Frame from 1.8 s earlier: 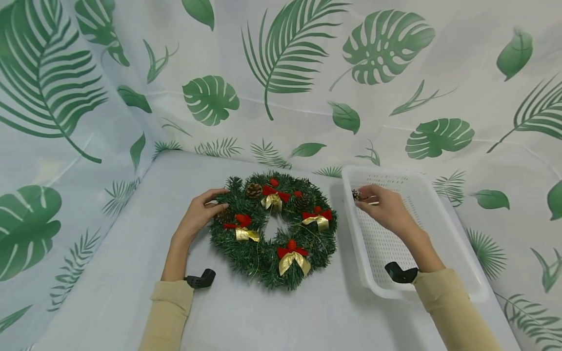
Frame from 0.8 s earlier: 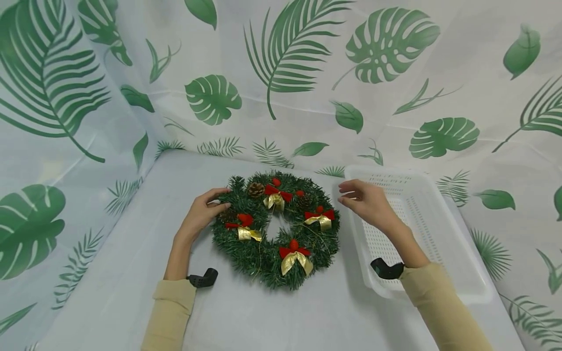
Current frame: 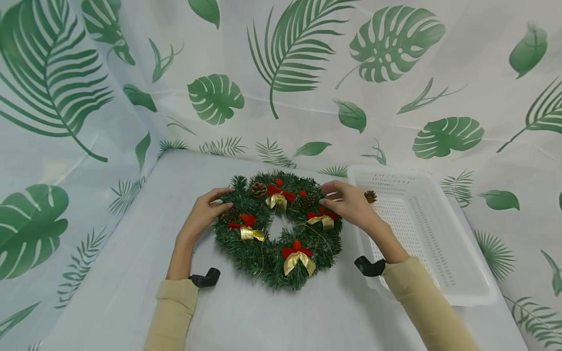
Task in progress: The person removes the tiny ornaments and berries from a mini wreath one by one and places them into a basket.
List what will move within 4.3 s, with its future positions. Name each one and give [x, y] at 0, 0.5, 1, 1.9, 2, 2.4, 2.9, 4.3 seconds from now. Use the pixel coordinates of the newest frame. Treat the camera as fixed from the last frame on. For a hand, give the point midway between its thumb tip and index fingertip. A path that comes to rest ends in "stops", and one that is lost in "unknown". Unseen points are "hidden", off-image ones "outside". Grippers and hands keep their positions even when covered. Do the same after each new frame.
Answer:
right hand: [330, 195] [322, 197] [318, 198] [314, 200] [313, 200] [314, 200] [315, 199] [318, 197]

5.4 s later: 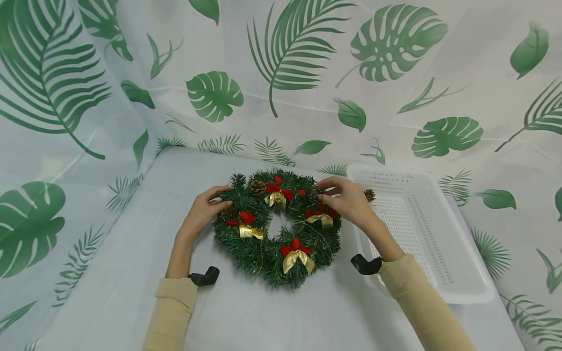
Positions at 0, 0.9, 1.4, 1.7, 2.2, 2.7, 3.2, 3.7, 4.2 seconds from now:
small brown pine cone: [319, 194] [334, 191] [353, 187] [365, 184] [375, 186] [382, 188] [385, 190] [387, 194] [387, 195]
right hand: [328, 192] [346, 187] [365, 182] [379, 179] [389, 181] [395, 182] [398, 185] [401, 187] [400, 189]

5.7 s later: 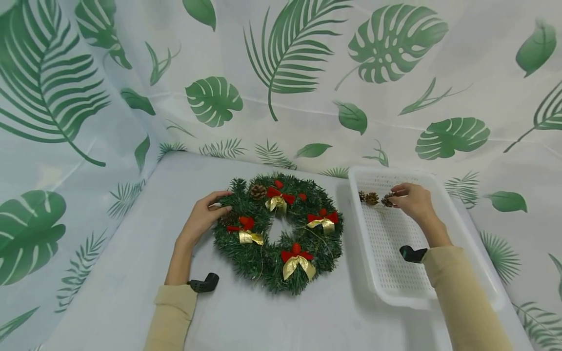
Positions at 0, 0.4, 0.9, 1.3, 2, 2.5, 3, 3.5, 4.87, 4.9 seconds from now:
right hand: [399, 194] [397, 194] [396, 193] [395, 194] [394, 196] [395, 194] [398, 192] [397, 190] [371, 186] [370, 186]

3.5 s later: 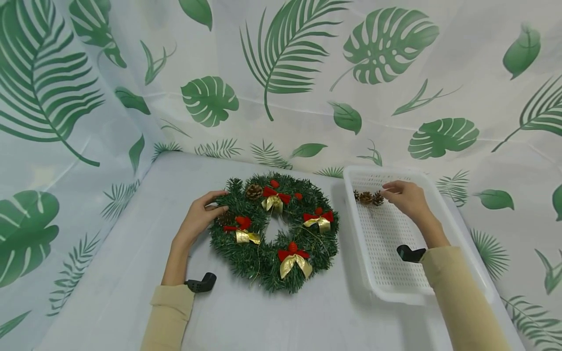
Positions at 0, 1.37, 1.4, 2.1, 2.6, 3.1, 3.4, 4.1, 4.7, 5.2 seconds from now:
right hand: [391, 189] [365, 185] [365, 185] [349, 186] [330, 185] [316, 184] [309, 185] [293, 184] [281, 186] [272, 186]

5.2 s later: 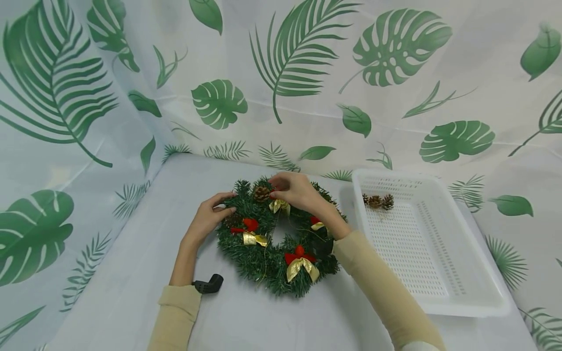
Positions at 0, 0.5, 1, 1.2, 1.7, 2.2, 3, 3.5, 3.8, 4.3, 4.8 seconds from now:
small brown pine cone: [262, 194] [262, 194] [264, 191] [264, 191] [265, 191] [263, 190] [268, 188] [273, 188] [279, 187] [293, 185] [300, 184]
right hand: [279, 189] [273, 189] [270, 192] [269, 192] [268, 194] [267, 194] [272, 191] [281, 190] [287, 188] [301, 187] [308, 185]

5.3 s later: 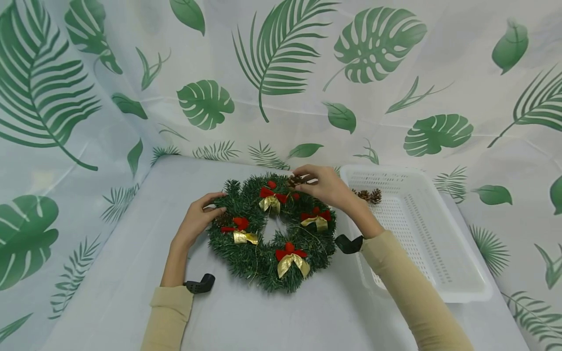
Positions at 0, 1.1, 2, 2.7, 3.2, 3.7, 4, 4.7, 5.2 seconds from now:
small brown pine cone: [295, 181] [316, 180] [337, 179] [351, 182] [360, 186] [370, 189] [377, 191] [385, 195] [390, 199]
right hand: [303, 181] [326, 178] [348, 177] [362, 180] [372, 183] [381, 186] [386, 189] [394, 192] [399, 195]

